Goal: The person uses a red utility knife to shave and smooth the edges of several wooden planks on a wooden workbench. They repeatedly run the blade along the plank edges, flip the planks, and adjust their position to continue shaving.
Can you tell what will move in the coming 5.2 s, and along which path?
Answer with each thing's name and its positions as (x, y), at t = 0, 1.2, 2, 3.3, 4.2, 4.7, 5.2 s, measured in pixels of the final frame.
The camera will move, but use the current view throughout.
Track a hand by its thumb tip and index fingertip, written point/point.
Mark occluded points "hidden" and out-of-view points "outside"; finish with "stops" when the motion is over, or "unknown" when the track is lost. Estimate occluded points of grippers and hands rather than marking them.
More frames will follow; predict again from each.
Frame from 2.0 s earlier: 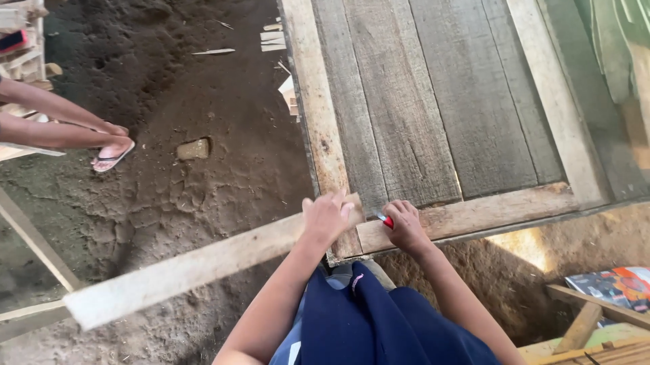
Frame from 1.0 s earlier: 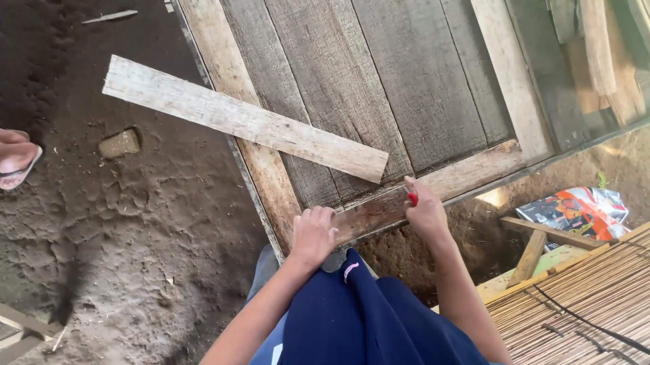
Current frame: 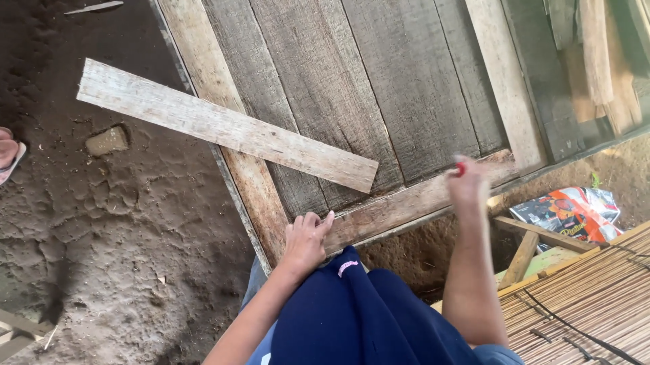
red utility knife: (461, 168) (413, 204) (470, 181) (455, 190) (533, 143) (539, 149) (525, 158)
left hand: (324, 239)/(333, 219) (306, 239)/(308, 230) (304, 237)/(302, 235) (305, 243)/(306, 229) (312, 237)/(301, 225) (327, 241)/(317, 230) (332, 243)/(317, 229)
right hand: (450, 179)/(452, 162) (402, 211)/(406, 188) (469, 189)/(473, 168) (462, 196)/(468, 170) (513, 138)/(527, 142) (524, 158)/(530, 139) (509, 177)/(523, 146)

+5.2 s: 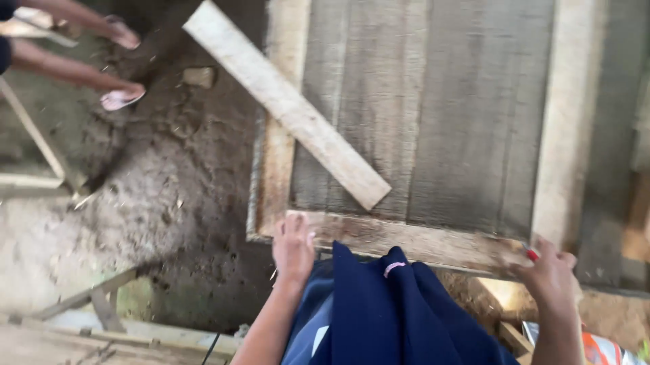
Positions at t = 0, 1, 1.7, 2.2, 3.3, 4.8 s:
short pale wooden plank: (289, 106) (293, 103) (225, 78) outside outside outside
red utility knife: (534, 255) (359, 163) (313, 175) outside outside outside
left hand: (311, 235)/(305, 215) (245, 213)/(254, 200) (183, 60)/(181, 65) outside outside outside
right hand: (508, 265)/(540, 243) (347, 172)/(359, 162) (299, 168)/(309, 161) outside outside outside

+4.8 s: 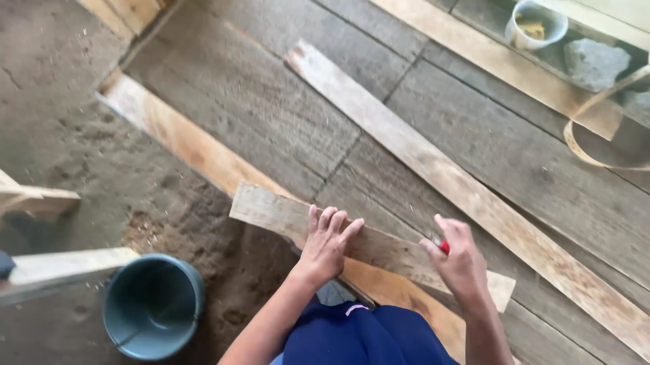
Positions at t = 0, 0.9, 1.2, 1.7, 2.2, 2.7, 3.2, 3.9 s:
short pale wooden plank: (371, 246) (230, 103) (219, 83) (211, 69) (205, 54) (227, 43) (228, 45) (209, 38)
red utility knife: (444, 246) (411, 163) (292, 112) (255, 59) (256, 52) (259, 60) (259, 61) (205, 51)
left hand: (331, 253)/(359, 222) (223, 130)/(217, 85) (213, 113)/(198, 69) (200, 103)/(197, 73) (201, 82)/(184, 42) (226, 75)/(204, 46) (229, 69)/(208, 45) (179, 125)/(146, 90)
right hand: (423, 244)/(437, 217) (394, 161)/(415, 149) (272, 110)/(291, 97) (244, 38)/(255, 48) (239, 37)/(259, 35) (244, 52)/(255, 48) (245, 51)/(257, 47) (199, 55)/(207, 51)

